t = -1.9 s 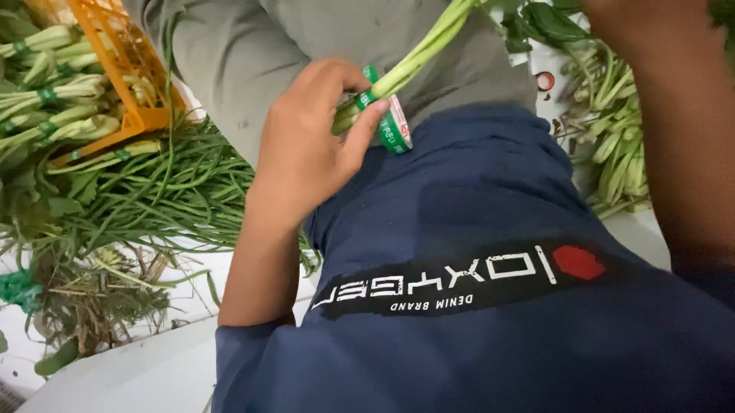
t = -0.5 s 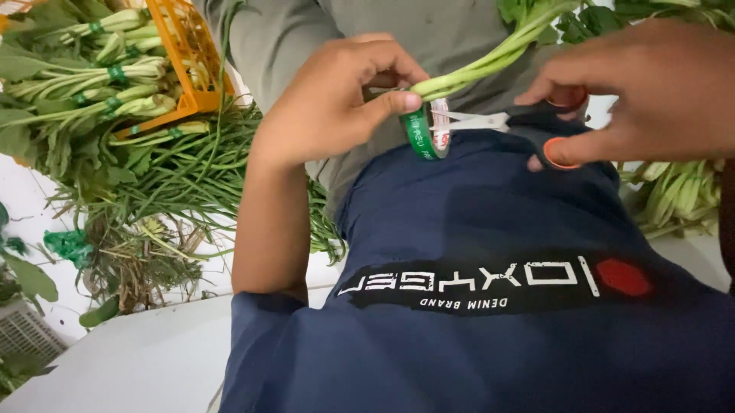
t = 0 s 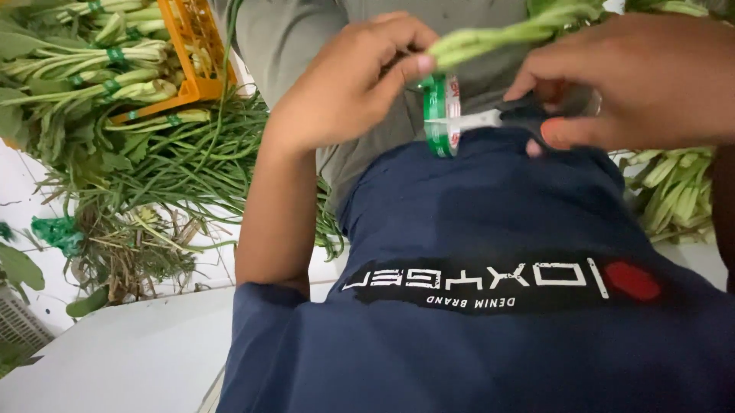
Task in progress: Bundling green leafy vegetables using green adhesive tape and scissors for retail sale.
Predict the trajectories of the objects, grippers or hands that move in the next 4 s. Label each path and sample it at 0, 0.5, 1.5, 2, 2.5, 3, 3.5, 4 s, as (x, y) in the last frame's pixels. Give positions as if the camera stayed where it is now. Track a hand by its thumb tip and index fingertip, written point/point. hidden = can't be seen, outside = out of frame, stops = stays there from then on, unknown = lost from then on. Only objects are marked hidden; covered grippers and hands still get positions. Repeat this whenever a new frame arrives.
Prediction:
green printed tape roll: (441, 115) (421, 109) (411, 97) (411, 97) (411, 97) (411, 97) (411, 97) (422, 79)
black and orange scissors: (508, 117) (516, 109) (523, 85) (586, 11) (604, 50) (622, 89) stops
bunch of leafy greens with thick pale stems: (517, 34) (389, 17) (146, 36) (66, 42) (66, 33) stops
left hand: (420, 62)/(432, 57) (389, 27)/(406, 9) unknown
right hand: (563, 142)/(527, 97) (551, 158)/(526, 101) (546, 123)/(525, 77) (589, 61)/(605, 2) (604, 118)/(599, 116) (672, 25)/outside unknown

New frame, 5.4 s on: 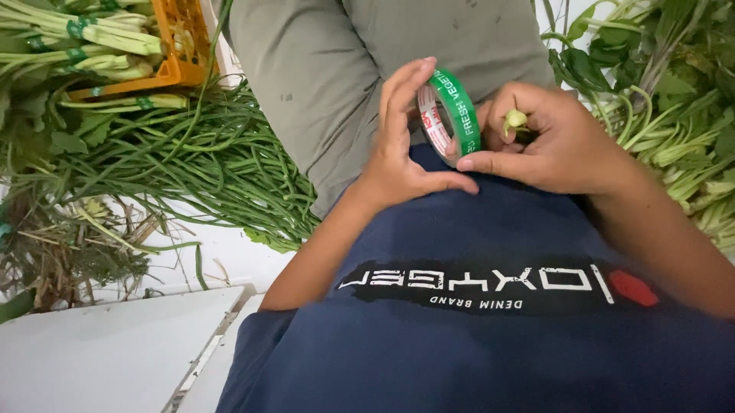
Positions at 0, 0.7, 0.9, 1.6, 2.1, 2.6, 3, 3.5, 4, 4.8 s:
bunch of leafy greens with thin stems: (517, 122) (535, 117) (533, 112) (540, 113) (530, 119) (516, 112) (512, 114) (506, 114) stops
left hand: (478, 192)/(427, 68) (467, 166)/(420, 68) (469, 154)/(426, 70) (478, 154)/(433, 75) (451, 147)/(429, 126) (460, 145)/(451, 115) (471, 148)/(448, 130) (456, 133)/(447, 123) (455, 133)/(445, 128) (451, 144)/(454, 122)
right hand: (473, 167)/(510, 146) (483, 156)/(526, 138) (493, 156)/(526, 138) (487, 156)/(529, 136) (490, 126)/(522, 123) (492, 114)/(511, 117) (495, 115)/(509, 118) (498, 116)/(506, 119) stops

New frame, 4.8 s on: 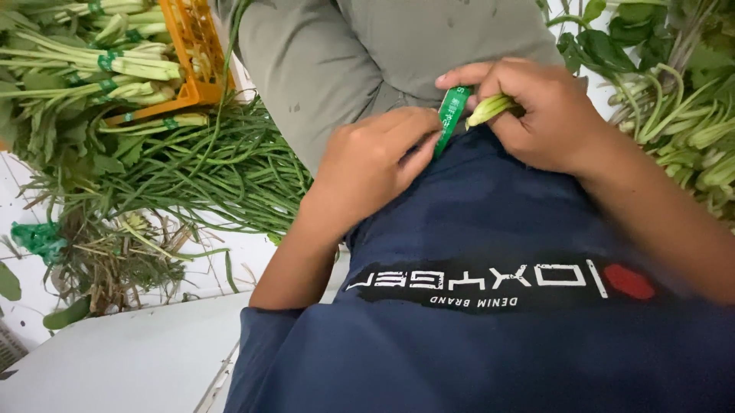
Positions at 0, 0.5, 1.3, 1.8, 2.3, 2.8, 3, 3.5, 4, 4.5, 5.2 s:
green printed tape roll: (450, 119) (448, 123) (441, 111) (455, 106) (455, 113) (462, 113) (456, 120) (456, 123) (454, 107) (466, 107) (465, 97)
bunch of leafy greens with thin stems: (495, 108) (493, 101) (503, 87) (505, 85) (534, 20) (517, 62) (514, 74) (511, 86) (513, 71) (528, 70) (523, 75)
left hand: (437, 141)/(437, 118) (442, 122)/(447, 114) (431, 95)/(429, 83) (444, 89)/(442, 76) (445, 92)/(448, 80) (461, 83)/(458, 75) (455, 85)/(452, 81) (455, 91)/(446, 74) (439, 78)/(424, 25) (452, 69)/(420, 33) (479, 100)/(477, 46)
right hand: (492, 107)/(494, 111) (496, 109)/(490, 107) (456, 129)/(482, 109) (469, 126)/(484, 105) (536, 43)/outside (497, 71)/(480, 39) (487, 88)/(472, 63) (474, 96)/(464, 78) (475, 75)/(475, 57) (483, 77)/(483, 56) (490, 76)/(491, 67)

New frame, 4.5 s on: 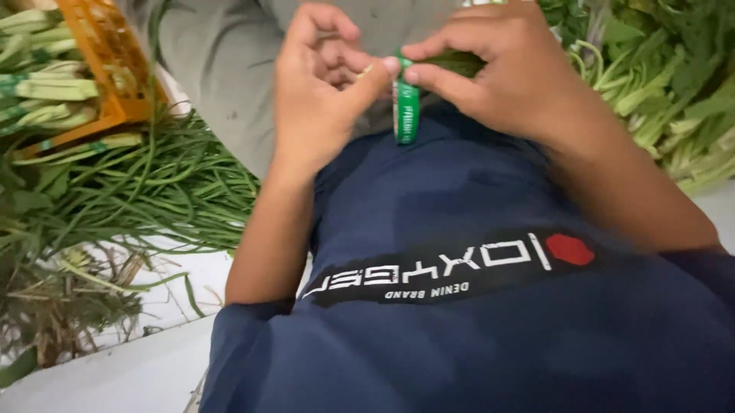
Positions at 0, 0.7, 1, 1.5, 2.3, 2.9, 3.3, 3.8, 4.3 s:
green printed tape roll: (405, 106) (404, 96) (404, 101) (397, 107) (403, 87) (393, 81) (391, 117) (389, 117) (412, 138)
bunch of leafy greens with thin stems: (457, 64) (454, 70) (451, 68) (450, 84) (445, 77) (428, 80) (422, 81) (448, 77) (473, 139)
left hand: (386, 70)/(348, 36) (418, 97)/(407, 45) (410, 90)/(400, 62) (396, 103)/(389, 93) (439, 126)/(394, 52) (443, 122)/(396, 52) (397, 100)/(381, 70) (422, 117)/(383, 71) (435, 162)/(422, 122)
right hand: (417, 75)/(415, 55) (424, 74)/(423, 64) (426, 71)/(422, 67) (414, 109)/(412, 79) (420, 89)/(417, 72) (423, 80)/(425, 79) (425, 79)/(424, 65) (426, 98)/(431, 75) (479, 153)/(481, 145)

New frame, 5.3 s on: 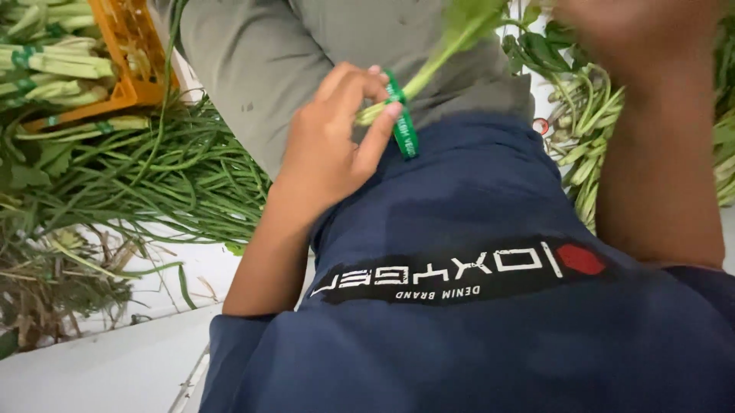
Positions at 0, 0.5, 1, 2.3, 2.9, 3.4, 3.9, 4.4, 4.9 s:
green printed tape roll: (401, 117) (396, 122) (395, 121) (400, 133) (391, 117) (420, 109) (423, 107) (410, 110) (409, 120)
black and orange scissors: (540, 126) hidden hidden (472, 113) (459, 110) (444, 123) (450, 115) (431, 109) (438, 112)
bunch of leafy greens with thin stems: (446, 52) (420, 39) (425, 43) (442, 77) (390, 15) (323, 4) (6, 65) hidden hidden
left hand: (394, 111)/(383, 104) (368, 103)/(360, 94) (369, 100)/(368, 96) (385, 112)/(383, 102) (334, 48)/(354, 65) (307, 47)/(345, 68) (30, 34)/(50, 3) (353, 113)/(329, 54) (411, 156)/(406, 80)

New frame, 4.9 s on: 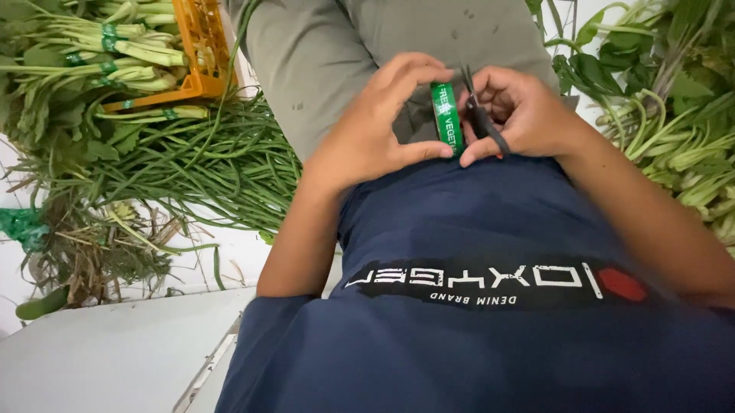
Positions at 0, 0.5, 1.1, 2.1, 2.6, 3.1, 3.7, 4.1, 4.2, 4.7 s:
green printed tape roll: (448, 119) (455, 111) (462, 124) (456, 141) (446, 139) (440, 134) (446, 145) (447, 119) (450, 119) (443, 124)
black and orange scissors: (479, 112) (527, 84) (506, 85) (498, 74) (498, 74) (498, 74) (498, 74) (538, 84) (540, 83) (530, 87)
left hand: (447, 155)/(450, 78) (455, 169)/(456, 72) (461, 173)/(464, 89) (447, 186)/(470, 118) (447, 177)/(460, 96) (460, 167)/(452, 96) (445, 132)/(447, 109) (430, 104)/(438, 91) (431, 101)/(437, 89) (428, 99)/(426, 88)
right hand: (474, 160)/(468, 106) (515, 107)/(547, 88) (523, 120)/(519, 103) (495, 154)/(489, 137) (480, 125)/(476, 116) (477, 141)/(451, 133) (490, 105)/(484, 69) (540, 110)/(546, 83) (544, 108)/(545, 83) (657, 115)/(670, 97)

